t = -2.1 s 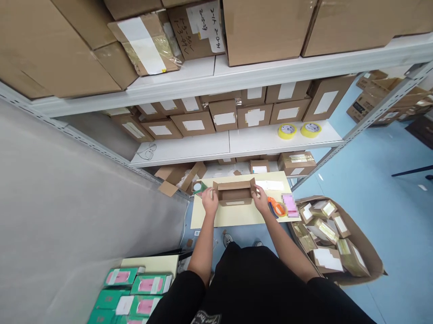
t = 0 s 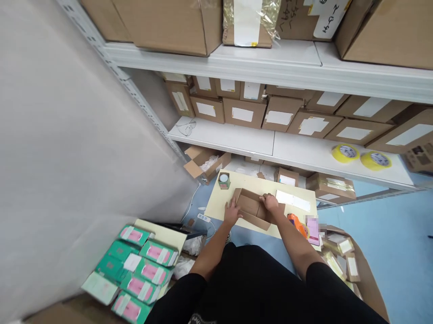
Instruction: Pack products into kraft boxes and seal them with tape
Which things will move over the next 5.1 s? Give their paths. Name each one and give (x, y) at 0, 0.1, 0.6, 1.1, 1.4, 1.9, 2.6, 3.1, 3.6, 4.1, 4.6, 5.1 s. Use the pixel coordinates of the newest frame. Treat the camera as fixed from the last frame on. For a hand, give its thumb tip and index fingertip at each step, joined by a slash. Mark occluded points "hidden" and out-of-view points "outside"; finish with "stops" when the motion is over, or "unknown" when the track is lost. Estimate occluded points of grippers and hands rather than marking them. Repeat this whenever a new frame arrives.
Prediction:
small kraft cardboard box: (253, 208) (254, 210) (238, 235) outside outside outside outside outside outside outside (256, 262) (258, 215)
wad of white packing filler: hidden hidden hidden hidden hidden hidden outside outside outside outside (247, 262) (251, 215)
left hand: (241, 217)/(240, 211) (243, 223)/(241, 217) (238, 261)/(230, 259) outside outside outside outside outside outside outside (248, 290)/(242, 281) (247, 228)/(245, 223)
right hand: (261, 197)/(262, 199) (261, 199)/(261, 194) (239, 223)/(234, 213) outside outside outside outside outside outside outside (271, 278)/(269, 258) (271, 224)/(274, 210)

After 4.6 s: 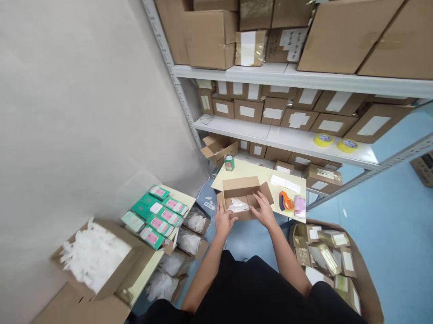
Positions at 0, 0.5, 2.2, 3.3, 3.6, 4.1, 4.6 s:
small kraft cardboard box: (243, 199) (250, 177) (250, 170) stops
green product package: (229, 163) (229, 163) (227, 160) (249, 158) (254, 167) (251, 173) (250, 175)
wad of white packing filler: (238, 205) (245, 181) (247, 176) (247, 176) (247, 176) hidden hidden
left hand: (236, 219)/(233, 214) (241, 188)/(240, 184) (223, 163)/(223, 152) (238, 157)/(241, 149) (245, 171)/(245, 161) (239, 173)/(241, 168) (242, 183)/(243, 180)
right hand: (251, 206)/(252, 194) (258, 179)/(261, 171) (223, 158)/(229, 154) (250, 159)/(258, 152) (258, 168)/(266, 160) (261, 170)/(267, 164) (254, 172)/(258, 165)

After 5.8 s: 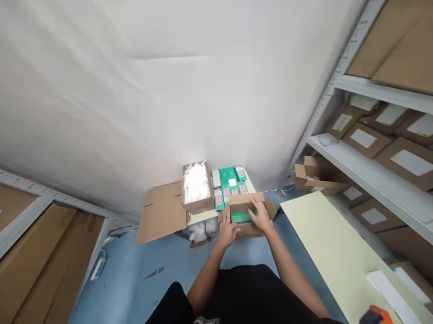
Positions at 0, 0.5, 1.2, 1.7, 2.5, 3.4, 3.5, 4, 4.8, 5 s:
small kraft cardboard box: (246, 216) (196, 219) (191, 215) (192, 217) (236, 211) (335, 227) (341, 228) (343, 231) (347, 233) (346, 235)
green product package: (241, 217) (196, 218) (194, 213) (194, 215) (236, 213) (332, 227) (337, 227) (342, 229) (344, 234) (346, 234)
strip of white packing filler: hidden hidden hidden (199, 186) (234, 211) (332, 224) (336, 224) (342, 228) (343, 233) (346, 234)
left hand: (238, 230)/(236, 230) (190, 233)/(190, 234) (187, 230)/(187, 231) (188, 229)/(188, 229) (227, 226)/(227, 224) (312, 226)/(312, 226) (317, 226)/(317, 226) (320, 213)/(317, 209) (323, 225)/(326, 222) (322, 222)/(327, 208)
right hand: (250, 210)/(249, 199) (196, 191)/(197, 185) unknown

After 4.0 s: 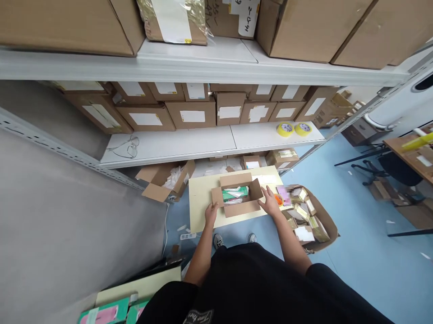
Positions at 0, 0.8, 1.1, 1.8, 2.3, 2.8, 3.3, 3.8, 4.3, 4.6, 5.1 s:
orange and blue tape dispenser: (278, 200) (278, 200) (278, 200) (278, 200) (272, 196) (267, 197) (253, 185) (249, 196) (255, 199) stops
left hand: (220, 203)/(214, 199) (231, 208)/(228, 201) (227, 203)/(216, 192) (222, 191)/(216, 189) (222, 189)/(220, 193) (220, 190)/(218, 195) (223, 191)/(223, 196) (226, 193)/(225, 190) (252, 196)/(252, 198) (254, 198)/(253, 197) (252, 189)/(252, 194)
right hand: (259, 200)/(261, 188) (251, 204)/(249, 198) (252, 197)/(254, 188) (250, 197)/(254, 187) (272, 198)/(272, 195) (268, 203)/(270, 200) (255, 192)/(255, 188) (250, 201)/(250, 198) (256, 207)/(254, 202) stops

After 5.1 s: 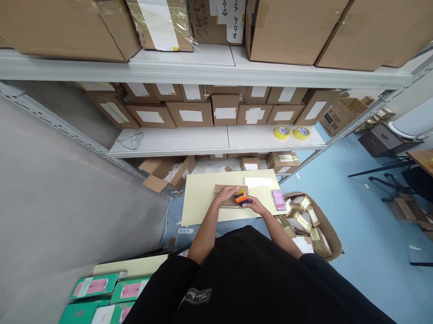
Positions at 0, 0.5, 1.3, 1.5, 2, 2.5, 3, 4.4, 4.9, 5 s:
small kraft cardboard box: (231, 197) (231, 197) (231, 197) (231, 197) (231, 197) (230, 196) (230, 197) (226, 195) (220, 197) (228, 197)
orange and blue tape dispenser: (242, 198) (241, 194) (239, 192) (239, 191) (235, 193) (234, 193) (233, 193) (240, 193) (218, 192) (226, 192)
left hand: (239, 187)/(239, 193) (230, 190)/(232, 191) (206, 188)/(209, 189) (207, 188)/(210, 189) (206, 194)/(209, 195) (215, 195)/(211, 196) (219, 191)/(217, 190) (212, 189)/(210, 191) (213, 188)/(213, 187) (220, 188)/(219, 187)
right hand: (243, 206)/(241, 201) (242, 194)/(246, 198) (239, 190)/(246, 193) (239, 190)/(246, 192) (233, 192)/(242, 193) (233, 193)/(242, 193) (233, 194)/(240, 193) (239, 191)/(248, 194) (217, 191)/(225, 187) (224, 192)/(233, 187)

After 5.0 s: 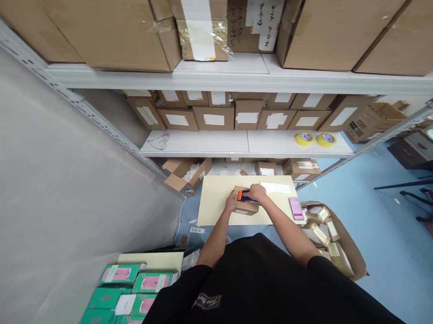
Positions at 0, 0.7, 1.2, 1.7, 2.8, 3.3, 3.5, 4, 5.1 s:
small kraft cardboard box: (246, 201) (265, 203) (245, 199) (250, 204) hidden (240, 198) (243, 200) (246, 197) (244, 195)
orange and blue tape dispenser: (245, 195) (299, 209) (247, 196) (250, 199) (267, 199) (244, 194) (253, 196) (265, 200) (278, 203)
left hand: (237, 191)/(236, 190) (256, 194)/(254, 191) (227, 188)/(229, 191) (239, 196)/(235, 193) unknown
right hand: (242, 195)/(251, 191) (298, 207)/(307, 212) (246, 195)/(254, 196) (248, 199)/(256, 196) (265, 199)/(274, 202) (240, 195)/(248, 190) (252, 197)/(260, 193) (262, 201)/(267, 199) (257, 196)/(254, 194)

